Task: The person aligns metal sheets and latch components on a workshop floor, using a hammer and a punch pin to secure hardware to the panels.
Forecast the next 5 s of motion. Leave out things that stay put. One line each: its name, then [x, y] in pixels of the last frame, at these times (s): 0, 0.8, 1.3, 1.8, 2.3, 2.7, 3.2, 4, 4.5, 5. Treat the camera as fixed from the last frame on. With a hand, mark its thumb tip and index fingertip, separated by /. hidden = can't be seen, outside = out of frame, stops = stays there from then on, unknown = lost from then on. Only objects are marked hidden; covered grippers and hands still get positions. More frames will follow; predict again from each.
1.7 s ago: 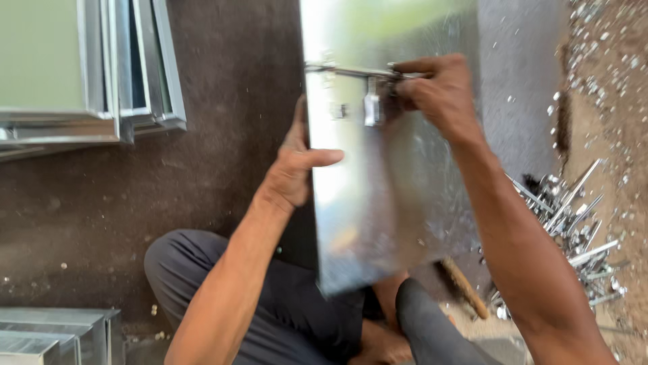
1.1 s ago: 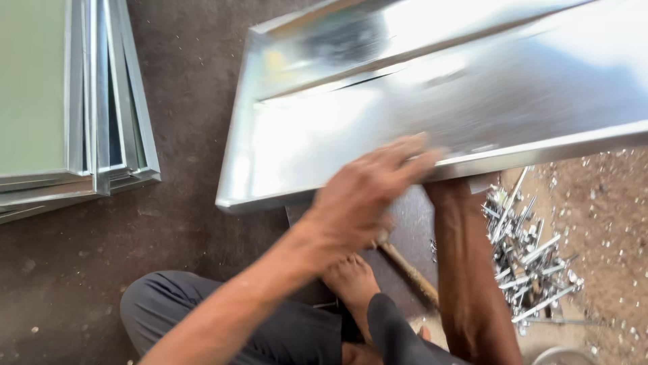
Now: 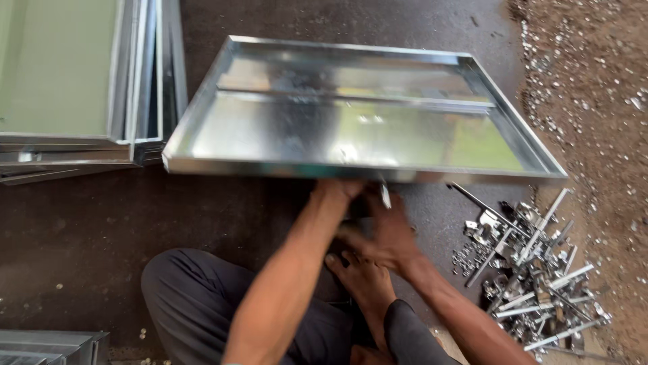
shiny metal panel with fitted latch: [354, 114] [341, 103] [326, 151] [325, 150] [332, 145] [333, 141] [331, 144] [364, 140] [367, 134] [364, 135]
wooden-handled ball-peen hammer: [349, 237] [349, 237] [425, 277] [410, 211] [396, 192] [537, 208] [392, 195] [464, 176] [487, 175] [471, 177]
left hand: [349, 140]/[363, 134] [328, 126]/[344, 121] [313, 199]/[325, 194] [311, 191]/[324, 186] [314, 183]/[327, 178] [314, 184]/[327, 179] [311, 185]/[324, 180] [344, 197]/[355, 192] [354, 195]/[361, 197] [340, 235]/[364, 236]
right hand: [351, 226]/[362, 202] [361, 174]/[378, 166] [438, 306]/[450, 292] [425, 280]/[421, 276] [410, 237]/[409, 259] [419, 244]/[417, 246] [407, 245]/[410, 269] [449, 224]/[461, 224] [453, 227]/[469, 225] [438, 225]/[455, 222]

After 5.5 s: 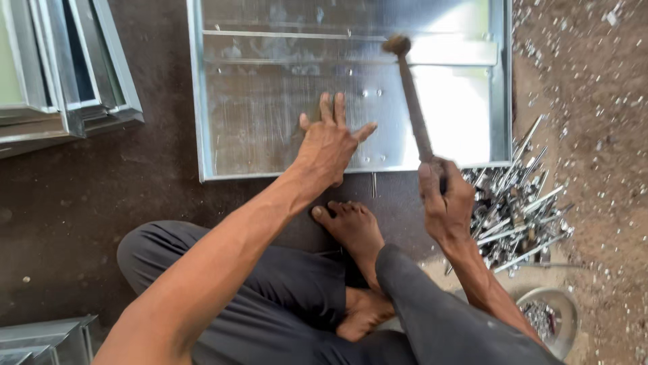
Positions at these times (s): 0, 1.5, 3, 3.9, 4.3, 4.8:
shiny metal panel with fitted latch: [352, 71] [356, 57] [102, 338] [23, 328] stops
metal panel with green inner face: [16, 59] [16, 59] [16, 59] outside outside outside
wooden-handled ball-peen hammer: [415, 109] [424, 218] hidden hidden [495, 185] [495, 185]
left hand: [330, 174]/[374, 121] [338, 170]/[349, 136] outside [134, 261]/[130, 253] [177, 52]/[190, 33] [260, 49]/[277, 47]
right hand: [424, 171]/[417, 186] [438, 244]/[448, 247] [144, 323]/[126, 320] [12, 76]/outside [334, 173]/[322, 162] [507, 19]/[512, 4]

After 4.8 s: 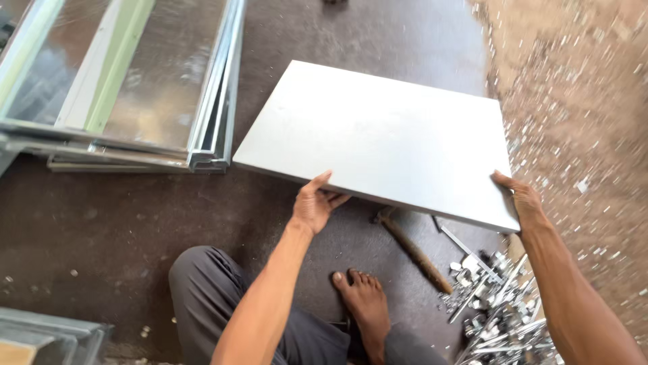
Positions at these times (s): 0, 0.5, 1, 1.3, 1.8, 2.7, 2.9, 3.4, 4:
metal panel with green inner face: [380, 142] [422, 127] [406, 144] [376, 200] [368, 199] [376, 196] [368, 198] stops
steel anvil block: [390, 192] [390, 195] [387, 259] hidden hidden hidden hidden hidden hidden
left hand: [326, 171]/[336, 171] [381, 107]/[392, 118] [369, 155]/[370, 159] [324, 255]/[325, 251] [332, 266]/[331, 252] [340, 245]/[336, 233] [336, 268]/[332, 249] [347, 280]/[343, 283] outside
right hand: [500, 191]/[504, 183] [375, 175]/[397, 163] [381, 292]/[365, 242] [469, 298]/[475, 295] [474, 289]/[476, 284] [443, 307]/[450, 296] [453, 307]/[472, 296] outside outside

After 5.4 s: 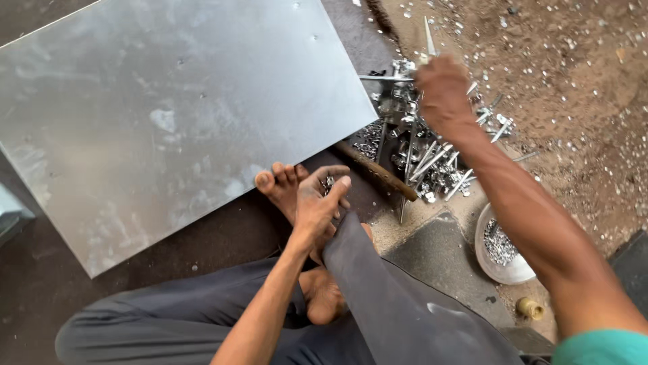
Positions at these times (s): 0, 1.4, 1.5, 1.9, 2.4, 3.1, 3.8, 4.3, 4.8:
latch bolt rod with hasp: hidden [229, 131] [229, 131] [229, 131] [238, 128] [198, 117] [320, 106] [317, 120] [283, 213]
small metal bolt guide bracket: hidden hidden hidden hidden hidden hidden [223, 149] [256, 157] [276, 230]
small metal bolt guide bracket: hidden hidden hidden hidden [244, 177] [244, 177] [244, 177] [227, 170] [209, 163]
left hand: [348, 181]/[347, 171] [320, 142]/[323, 134] [297, 147]/[295, 137] [261, 157]/[256, 139] [215, 162]/[206, 140] [174, 124]/[172, 126] [227, 158]/[222, 145] [239, 155]/[243, 144] [210, 163]/[203, 150]
right hand: [430, 82]/[423, 83] [330, 133]/[339, 134] [353, 129]/[372, 142] [342, 162]/[349, 161] [332, 148]/[339, 145] [209, 133]/[206, 110] [314, 131]/[304, 134] [327, 138]/[317, 144] [287, 205]/[292, 216]

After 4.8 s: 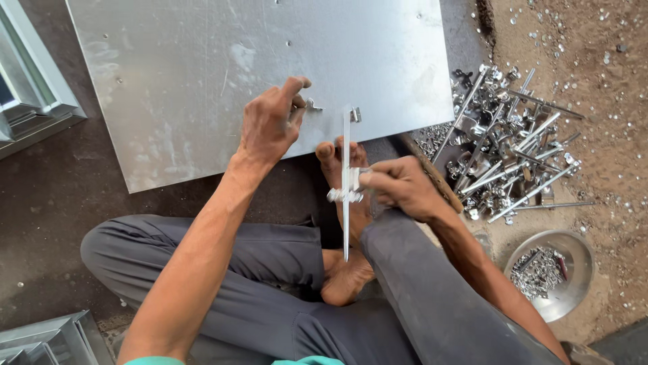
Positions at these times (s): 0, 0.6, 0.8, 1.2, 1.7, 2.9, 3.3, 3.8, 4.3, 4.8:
latch bolt rod with hasp: [348, 180] [351, 169] [389, 115] [355, 85] [284, 122] [278, 125] [277, 126] [282, 127] [304, 128] [304, 128]
small metal bolt guide bracket: [345, 196] [349, 184] [399, 95] [377, 67] [306, 101] [289, 110] [290, 112] [294, 107] [285, 77] [285, 77]
small metal bolt guide bracket: [309, 105] [348, 139] [371, 130] [337, 91] [274, 131] [294, 142] [296, 142] [298, 146] stops
left hand: [302, 105]/[304, 89] [335, 142]/[335, 134] [341, 113]/[359, 99] [351, 123]/[355, 116] [293, 153]/[302, 144] [279, 152]/[276, 142] [280, 149]/[277, 141] [281, 96]/[263, 79] [265, 89]/[246, 75] [273, 95]/[252, 61]
right hand: [366, 176]/[365, 188] [369, 165]/[364, 178] [411, 130]/[397, 140] [372, 109]/[355, 102] [311, 135]/[295, 137] [317, 132]/[298, 116] [317, 130]/[298, 114] [316, 138]/[296, 117] [476, 153]/[476, 149] [442, 134]/[430, 131]

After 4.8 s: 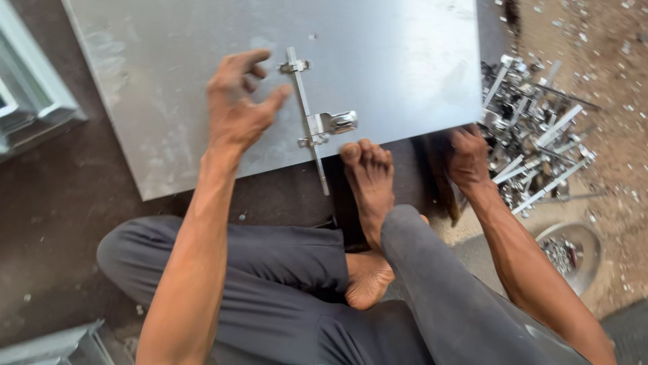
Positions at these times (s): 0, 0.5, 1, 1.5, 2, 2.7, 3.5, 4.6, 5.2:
latch bolt rod with hasp: [314, 123] [302, 121] [293, 128] [292, 130] [290, 132] [286, 129] [291, 133] [290, 131] [275, 136]
steel punch pin: hidden [440, 149] [460, 131] [311, 144] [310, 149] [299, 151] [296, 69] [357, 125] [346, 135]
left hand: [288, 92]/[266, 54] [308, 128]/[278, 37] [303, 139]/[273, 45] [300, 139]/[278, 52] [302, 135]/[278, 53] [301, 134]/[277, 52] [302, 135]/[281, 55] [303, 134]/[275, 66] [288, 130]/[278, 113]
right hand: [456, 132]/[444, 129] [438, 141]/[435, 141] [453, 161]/[456, 135] [313, 148]/[308, 136] [306, 154]/[303, 144] [289, 154]/[283, 144] [294, 71]/[292, 66] [359, 126]/[348, 126] [343, 134]/[344, 125]

